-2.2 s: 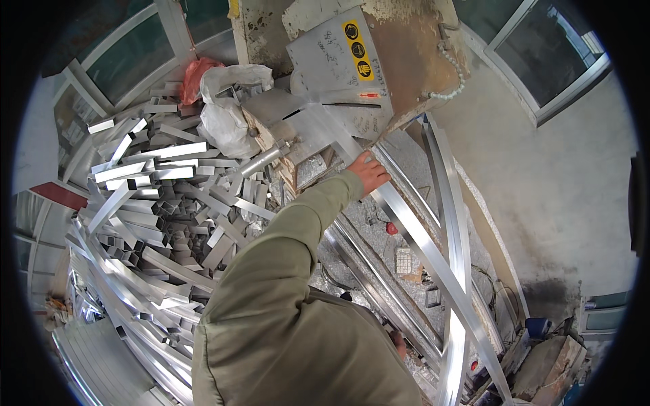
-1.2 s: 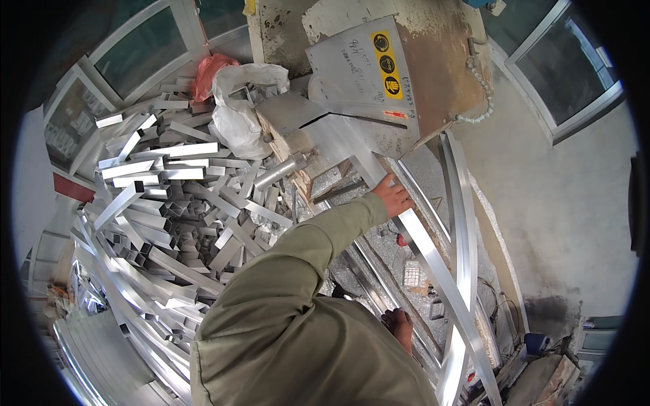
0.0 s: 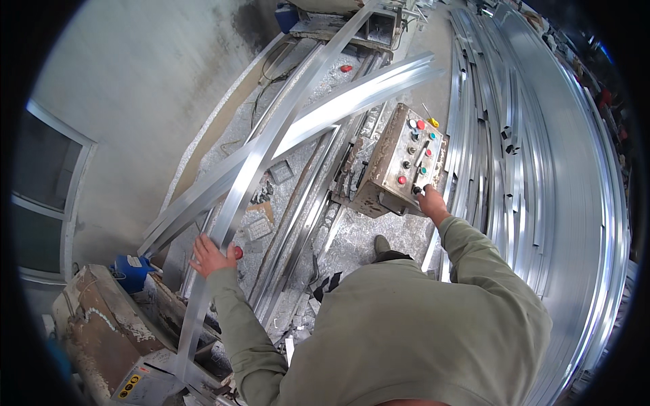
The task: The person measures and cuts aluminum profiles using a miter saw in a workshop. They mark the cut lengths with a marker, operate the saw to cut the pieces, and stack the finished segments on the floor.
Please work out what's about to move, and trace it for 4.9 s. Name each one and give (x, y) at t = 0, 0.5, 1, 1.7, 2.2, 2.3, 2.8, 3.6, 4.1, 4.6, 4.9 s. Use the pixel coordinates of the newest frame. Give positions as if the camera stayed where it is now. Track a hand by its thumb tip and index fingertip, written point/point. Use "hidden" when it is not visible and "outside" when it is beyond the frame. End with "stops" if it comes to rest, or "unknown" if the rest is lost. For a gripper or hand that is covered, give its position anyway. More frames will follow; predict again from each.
long aluminum profile: (258, 158) (270, 135) (277, 116) (292, 95) (289, 99) (290, 99) (286, 104) (242, 188) (237, 197) stops
left hand: (231, 247)/(201, 234) (234, 238)/(206, 229) (228, 242)/(203, 233) (230, 245)/(205, 235) (231, 244)/(206, 233) (231, 243)/(207, 233) (232, 243)/(207, 233) (240, 228)/(214, 221) stops
right hand: (419, 196)/(426, 193) (416, 191)/(420, 199) (433, 152)/(434, 142) (431, 152)/(429, 141) (431, 153)/(429, 141) (431, 153)/(429, 141) (431, 153)/(429, 140) (438, 148)/(431, 137) (429, 146)/(425, 138) (427, 147)/(423, 141) (435, 148)/(432, 142)

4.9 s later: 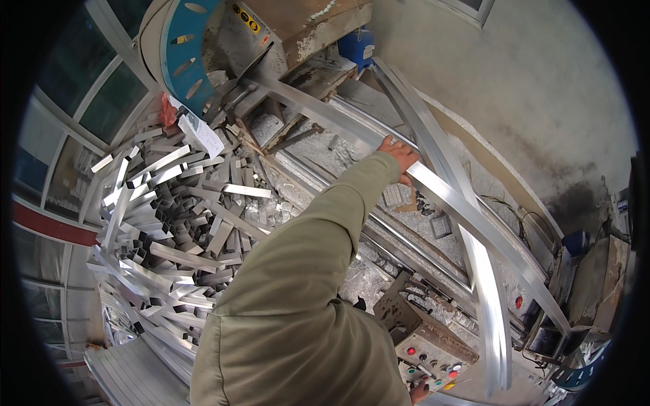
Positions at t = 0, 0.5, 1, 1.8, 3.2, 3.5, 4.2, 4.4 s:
long aluminum profile: (437, 187) (433, 184) (444, 198) (490, 229) (471, 316) (463, 325) (363, 242) (369, 222)
left hand: (404, 185)/(411, 158) (404, 183)/(412, 156) (401, 182)/(410, 156) (393, 173)/(406, 147) (293, 241)/(310, 237) (285, 239)/(304, 230) (314, 234)/(336, 214) (324, 210)/(344, 196)
right hand: (425, 379)/(431, 376) (395, 361)/(392, 366) (389, 364)/(386, 366) (363, 356)/(352, 359) (470, 314)/(463, 294) (467, 327)/(462, 310) (478, 311)/(471, 300) (479, 299)/(470, 289)

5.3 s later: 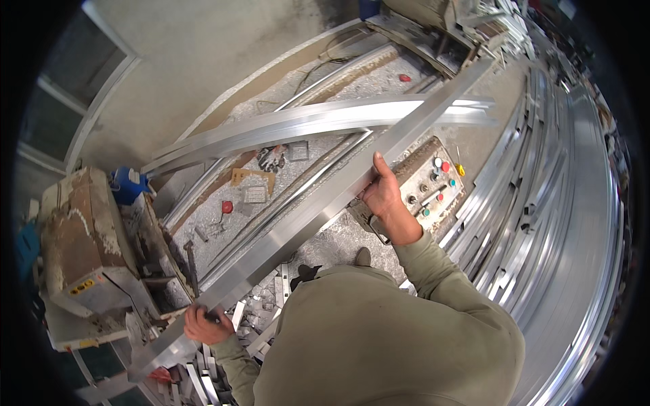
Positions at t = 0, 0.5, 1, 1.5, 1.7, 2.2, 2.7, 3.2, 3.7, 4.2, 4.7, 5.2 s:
long aluminum profile: (325, 206) (411, 172) (453, 169) (360, 183) (358, 179) (325, 153) (315, 136) (333, 115) (346, 111) (353, 114) stops
bundle of aluminum profiles: (315, 119) (315, 119) (315, 119) (315, 119) (315, 119) (315, 119) (315, 119) (315, 119) (315, 119) (342, 118) (346, 117) (348, 119)
left hand: (217, 306)/(201, 304) (208, 275)/(193, 263) (264, 230)/(259, 202) (348, 185)/(345, 155) (338, 176)/(341, 151) (282, 156)/(282, 143) (258, 147)/(258, 133) (227, 153)/(226, 139) (262, 138)/(259, 126) (264, 142)/(265, 124) (270, 136)/(274, 111) (268, 134)/(274, 110)
right hand: (371, 156)/(358, 160) (426, 147)/(408, 144) (463, 151)/(452, 153) (500, 164)/(490, 160) (496, 161)/(486, 161) (438, 118)/(428, 121) (396, 114)/(388, 119) (353, 121)/(349, 130) (311, 130)/(311, 142) (322, 183)/(322, 193) (327, 187)/(328, 196) (326, 182)/(328, 189)

